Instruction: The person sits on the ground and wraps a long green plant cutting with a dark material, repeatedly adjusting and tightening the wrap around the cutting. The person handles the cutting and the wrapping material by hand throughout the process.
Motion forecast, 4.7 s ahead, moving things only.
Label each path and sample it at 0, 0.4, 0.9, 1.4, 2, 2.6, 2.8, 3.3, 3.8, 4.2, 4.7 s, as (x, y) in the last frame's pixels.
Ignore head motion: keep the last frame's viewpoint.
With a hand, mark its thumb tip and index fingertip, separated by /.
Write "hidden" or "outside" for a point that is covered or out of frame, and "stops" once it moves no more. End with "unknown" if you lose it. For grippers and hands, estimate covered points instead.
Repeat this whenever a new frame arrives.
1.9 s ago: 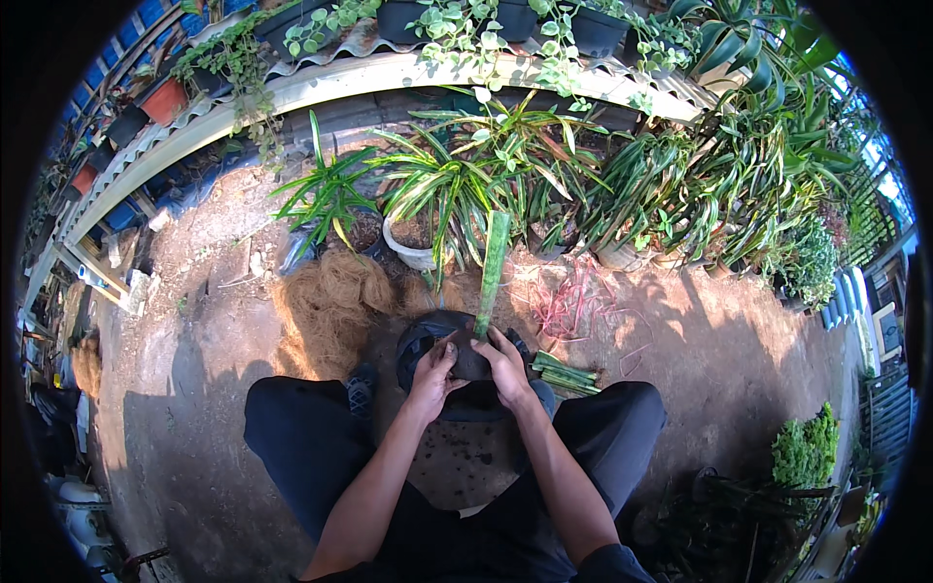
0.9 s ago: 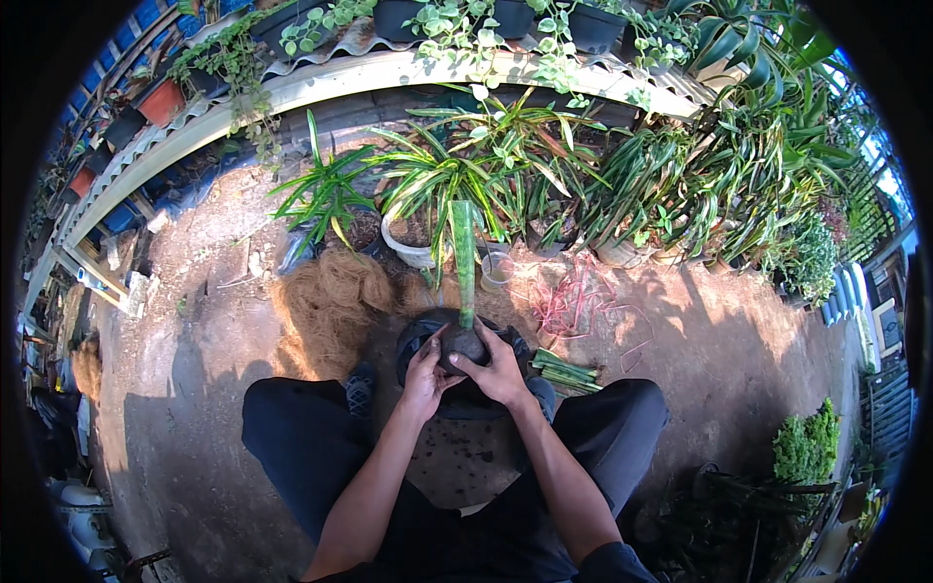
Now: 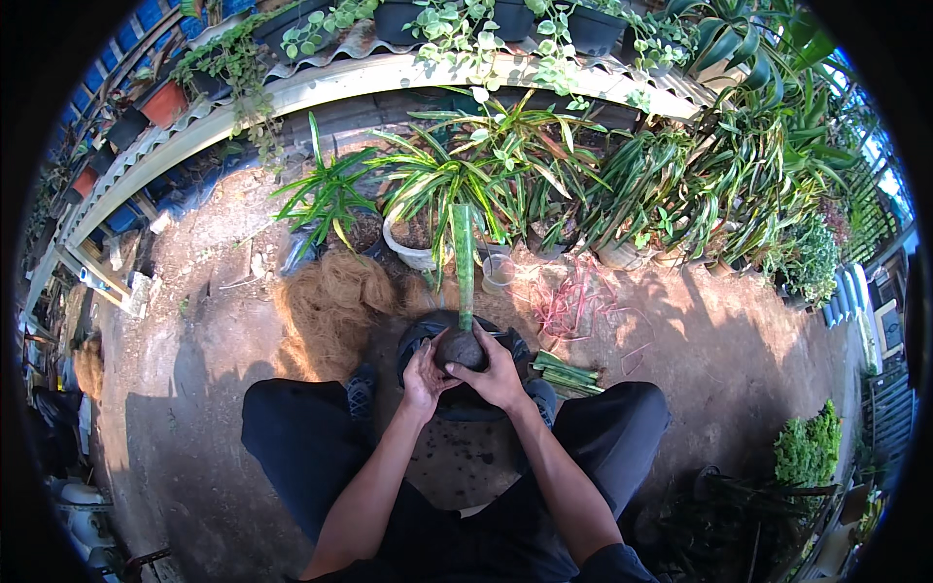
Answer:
green leaf cutting with dark soil ball: (466, 293) (510, 317) (486, 338) (493, 327) (493, 319) (500, 341) (510, 341) (503, 341) (497, 332) (484, 330) (490, 323)
left hand: (425, 341)/(449, 331) (433, 342)/(452, 337) (440, 357)/(457, 349) (445, 355)/(461, 345) (442, 352)/(465, 344) (440, 350)/(459, 343) (442, 346)/(461, 341) (445, 351)/(464, 346) stops
right hand: (448, 368)/(468, 321) (467, 335)/(468, 331) (448, 359)/(443, 353) (449, 351)/(445, 346) (450, 348)/(449, 340) (440, 362)/(449, 343) (449, 348)/(454, 338) (452, 347)/(450, 348) (451, 348)/(447, 352) stops

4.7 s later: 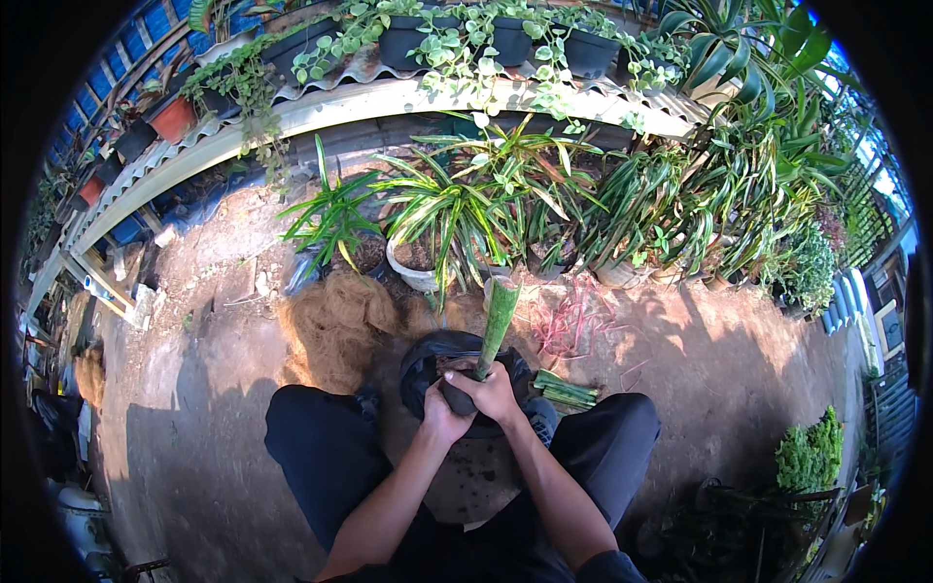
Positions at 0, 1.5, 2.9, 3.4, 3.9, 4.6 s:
green leaf cutting with dark soil ball: (491, 343) (495, 349) (493, 351) (488, 349) (514, 334) (470, 353)
right hand: (448, 371)/(449, 367) (453, 365)/(454, 359) (456, 357)/(461, 358) (452, 368)/(456, 370) (462, 359)/(466, 358) (443, 384)/(449, 366)

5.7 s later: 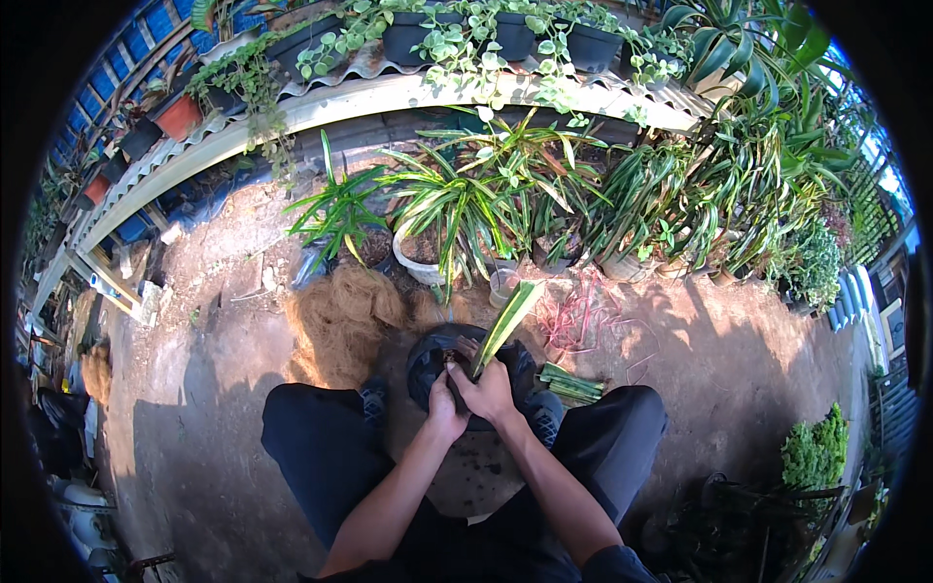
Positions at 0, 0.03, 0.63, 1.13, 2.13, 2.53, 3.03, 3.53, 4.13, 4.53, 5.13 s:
right hand: (452, 367)/(457, 347) (454, 363)/(460, 343) (466, 354)/(469, 338) (466, 366)/(460, 346) (464, 350)/(465, 351) (460, 350)/(468, 343) (458, 365)/(458, 353) (462, 357)/(466, 348) (459, 364)/(461, 354) (463, 358)/(466, 344) (470, 352)/(468, 343)

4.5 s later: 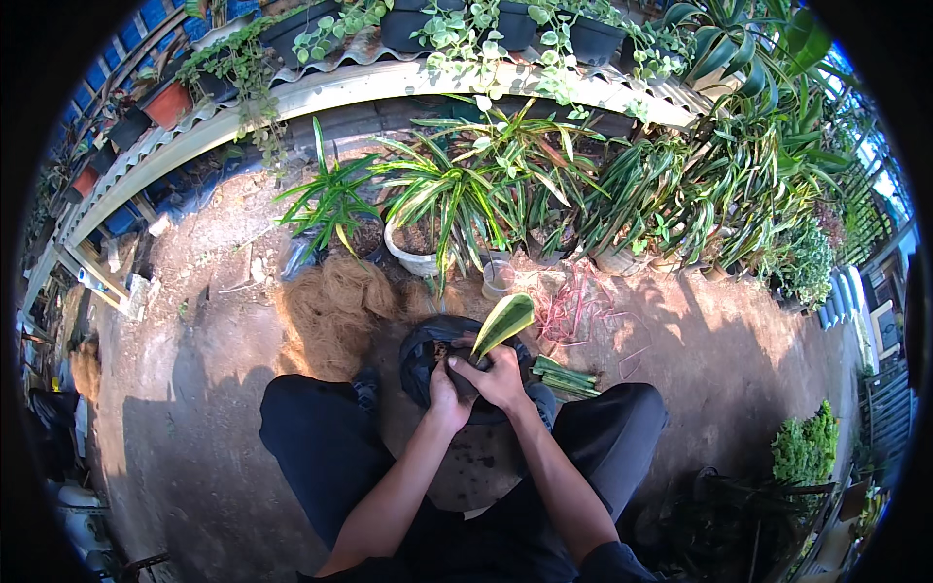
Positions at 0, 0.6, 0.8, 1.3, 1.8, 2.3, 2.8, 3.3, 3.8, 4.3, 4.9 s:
green leaf cutting with dark soil ball: (488, 338) (494, 336) (499, 340) (507, 317) (510, 309) (506, 312) (510, 309) (520, 305) (521, 309) (503, 303) (477, 296)
left hand: (446, 356)/(464, 346) (449, 356)/(468, 350) (453, 356)/(471, 350) (458, 351)/(475, 348) (465, 356)/(479, 343) (464, 357)/(477, 350) (470, 359)/(479, 350) (474, 364)/(480, 344) (461, 358)/(465, 341) (440, 353)/(460, 343) (427, 351)/(448, 344)
right hand: (459, 358)/(461, 344) (466, 351)/(463, 343) (467, 349)/(459, 348) (479, 338)/(468, 336) (487, 343)/(479, 328) (483, 348)/(473, 332) (488, 345)/(478, 330) (497, 336)/(487, 327) (496, 328)/(491, 323) (475, 344)/(482, 324) (452, 380)/(470, 321)

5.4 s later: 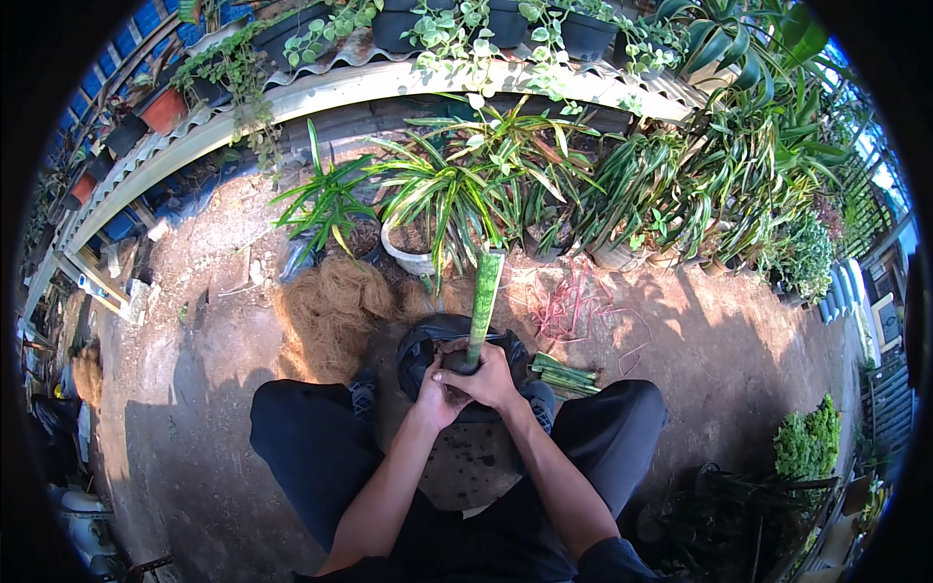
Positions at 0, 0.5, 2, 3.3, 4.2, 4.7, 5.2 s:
green leaf cutting with dark soil ball: (480, 326) (452, 339) (397, 327) (402, 330) stops
left hand: (437, 353)/(462, 351) (430, 343)/(466, 355) (389, 342)/(411, 339) (390, 347)/(413, 344) stops
right hand: (441, 380)/(450, 351) (443, 397)/(442, 350) (457, 402)/(454, 395) (472, 378)/(469, 376) (486, 344)/(479, 356) (477, 352)/(469, 360) (465, 369)/(462, 364)

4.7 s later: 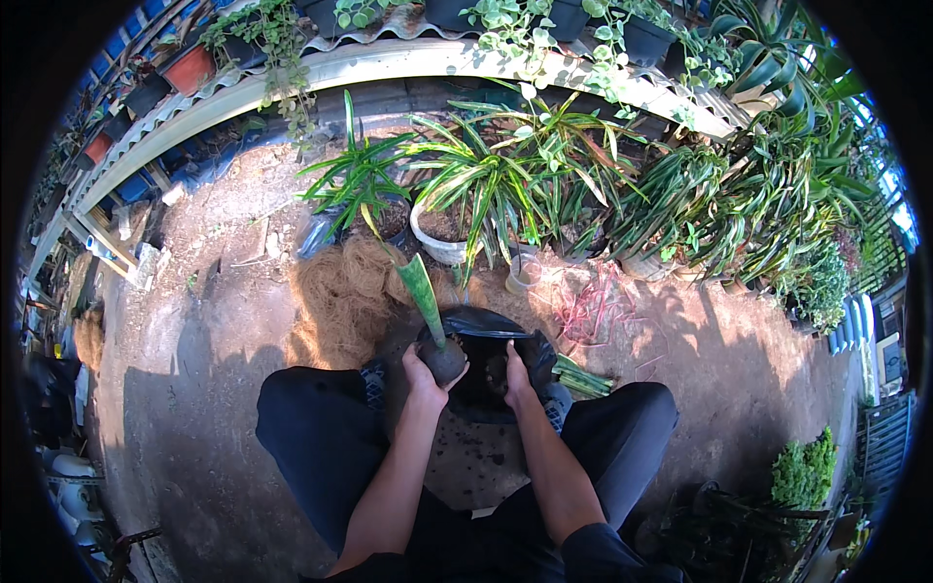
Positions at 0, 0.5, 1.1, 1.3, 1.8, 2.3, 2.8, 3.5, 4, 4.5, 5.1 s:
green leaf cutting with dark soil ball: (433, 319) (433, 321) (434, 319) (437, 320) (451, 332) (441, 329) (438, 327) (438, 326) (443, 321) (450, 326) (439, 329)
clump of dark soil: (497, 373) (493, 368) (494, 367) (491, 367) (497, 369) (497, 366) (497, 360) (499, 364) (498, 348) (504, 346) (478, 360)
right hand: (500, 348)/(491, 357) (487, 366)/(484, 360) (482, 373)/(482, 362) (494, 358)/(489, 357) (507, 352)/(497, 359) (498, 358)/(496, 355) (491, 364)/(492, 355) (498, 353)/(496, 353) (494, 352)/(500, 337) (499, 352)/(512, 331) (466, 370)/(479, 341)

